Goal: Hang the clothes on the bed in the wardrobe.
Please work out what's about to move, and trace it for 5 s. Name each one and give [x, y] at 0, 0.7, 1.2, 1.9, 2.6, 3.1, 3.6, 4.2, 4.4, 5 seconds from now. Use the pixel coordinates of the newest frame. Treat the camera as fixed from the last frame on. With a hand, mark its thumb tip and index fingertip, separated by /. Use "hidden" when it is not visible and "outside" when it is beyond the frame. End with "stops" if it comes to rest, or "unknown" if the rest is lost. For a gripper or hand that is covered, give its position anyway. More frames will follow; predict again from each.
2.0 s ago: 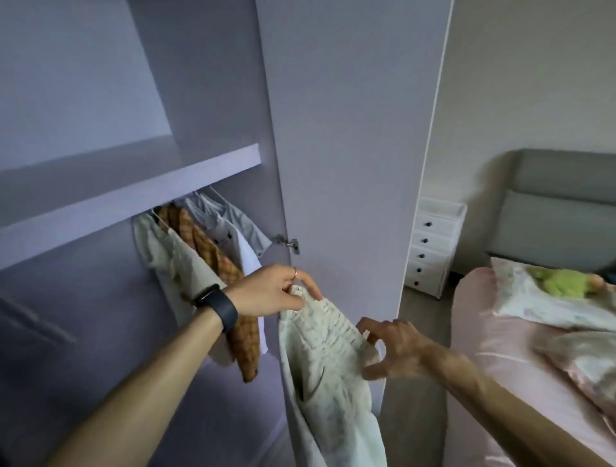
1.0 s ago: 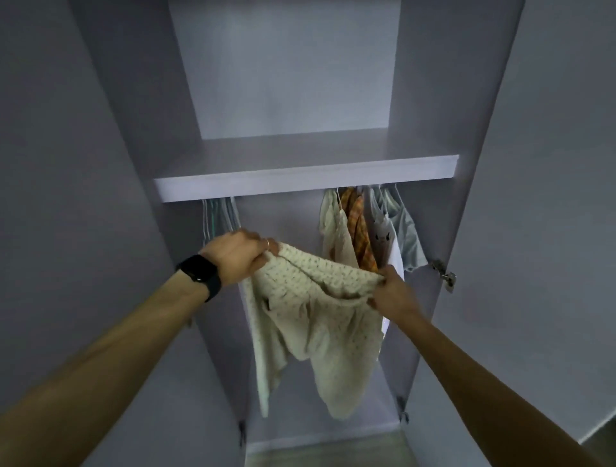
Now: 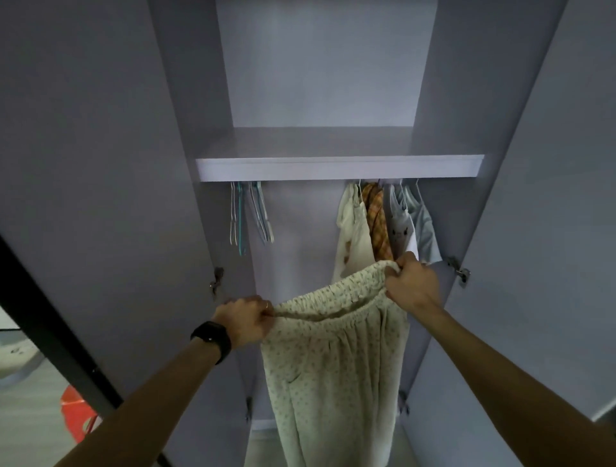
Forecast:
cream floral pants: [335, 366] [330, 338] [327, 325] [342, 343] [239, 315] [226, 311] [226, 314] [223, 318] stops
left hand: [277, 317]/[271, 317] [283, 250]/[270, 255] [273, 240]/[265, 241] [318, 280]/[302, 264] [199, 247]/[195, 241] [200, 255]/[179, 241] [204, 254]/[184, 241] [203, 257]/[185, 242] [202, 256]/[185, 243] [200, 260]/[181, 254]
right hand: [392, 266]/[398, 269] [416, 270]/[399, 273] [362, 257]/[366, 258] [312, 272]/[310, 264] [282, 238]/[286, 233] [272, 229]/[272, 235] [261, 225]/[263, 228] [259, 221]/[257, 222] [242, 229]/[241, 236] [279, 224]/[274, 238]

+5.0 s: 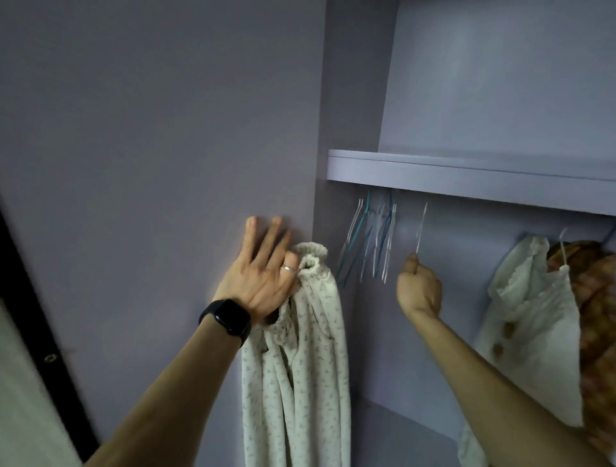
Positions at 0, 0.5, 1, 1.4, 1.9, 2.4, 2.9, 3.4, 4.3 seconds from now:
cream floral pants: [298, 371] [323, 454] outside outside outside outside outside outside outside
white wire hanger: [420, 236] [486, 263] [584, 358] outside outside outside outside outside outside
left hand: [297, 270]/[277, 256] [368, 304]/[372, 265] [457, 348]/[526, 324] [546, 449]/outside outside [572, 389]/[541, 396] [465, 355]/[448, 359] [558, 407]/[573, 389] outside
right hand: [418, 257]/[403, 278] [601, 354]/outside outside outside outside outside outside outside outside

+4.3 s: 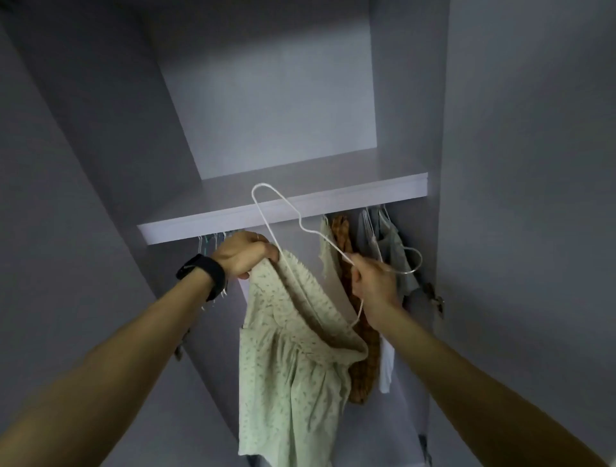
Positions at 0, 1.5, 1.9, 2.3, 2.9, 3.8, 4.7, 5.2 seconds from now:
cream floral pants: [294, 366] [343, 375] [302, 371] [288, 374] [291, 389] [320, 396] [294, 306] [298, 288]
white wire hanger: [318, 255] [325, 295] [290, 285] [257, 296] [258, 307] [296, 319] [289, 250] [296, 231]
left hand: [275, 256]/[275, 259] [299, 282]/[292, 308] [256, 271]/[245, 290] [265, 275]/[257, 287] [262, 282]/[257, 293] [282, 303]/[271, 278] [235, 221]/[224, 200] [236, 220]/[223, 200]
right hand: [347, 255]/[349, 267] [308, 261]/[322, 282] [335, 272]/[342, 297] [331, 271]/[340, 289] [322, 283]/[322, 290] [321, 322]/[333, 332] [290, 264]/[292, 271] [296, 234]/[302, 238]

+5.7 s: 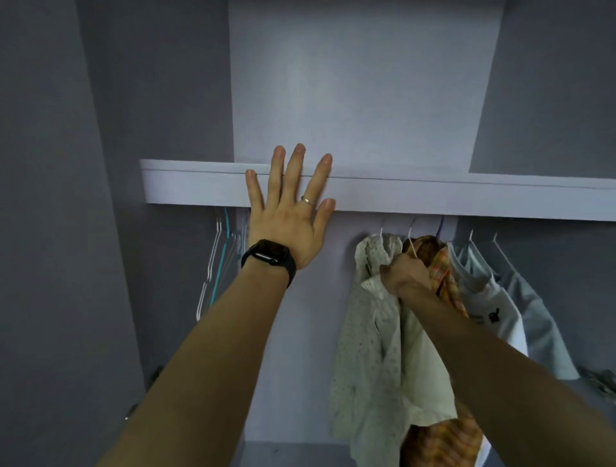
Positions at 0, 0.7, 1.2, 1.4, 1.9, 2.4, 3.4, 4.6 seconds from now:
cream floral pants: [368, 356] [388, 358] stops
left hand: [324, 197]/[318, 153] [411, 317]/[405, 244] unknown
right hand: [383, 266]/[393, 270] [606, 392]/[587, 362] unknown

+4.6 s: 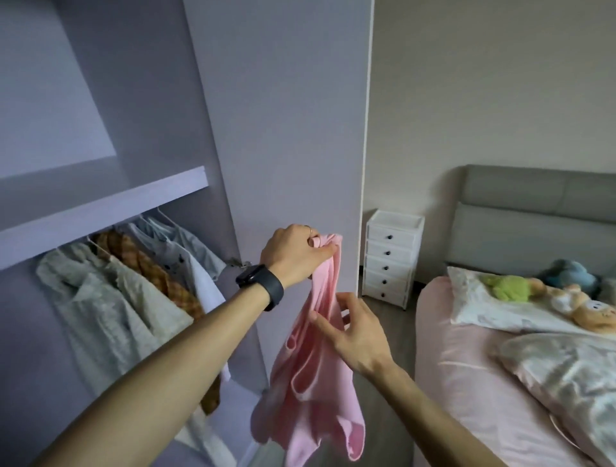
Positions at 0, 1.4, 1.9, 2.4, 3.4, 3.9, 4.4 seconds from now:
pink sleeveless top: [313, 371] [188, 426] outside outside [130, 422] outside outside
left hand: [333, 240]/[303, 257] [87, 399]/[82, 406] [13, 396]/[23, 384] outside [57, 371]/[51, 371] outside outside
right hand: [310, 315]/[329, 305] [239, 321]/[241, 325] outside/[94, 443] [159, 415]/[169, 401] [73, 365]/[64, 357] outside outside

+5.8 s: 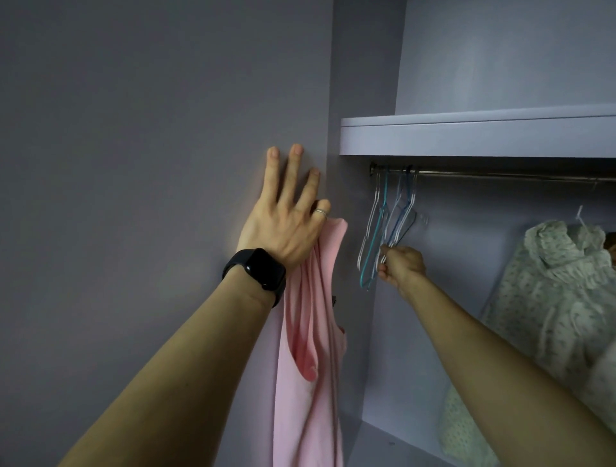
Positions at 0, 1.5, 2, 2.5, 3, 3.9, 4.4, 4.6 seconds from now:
pink sleeveless top: [310, 351] outside hidden hidden hidden outside outside outside
white wire hanger: [401, 223] outside outside hidden hidden hidden outside outside
left hand: [326, 218]/[323, 191] [463, 299]/[451, 291] outside outside outside [502, 365]/[493, 370] outside outside

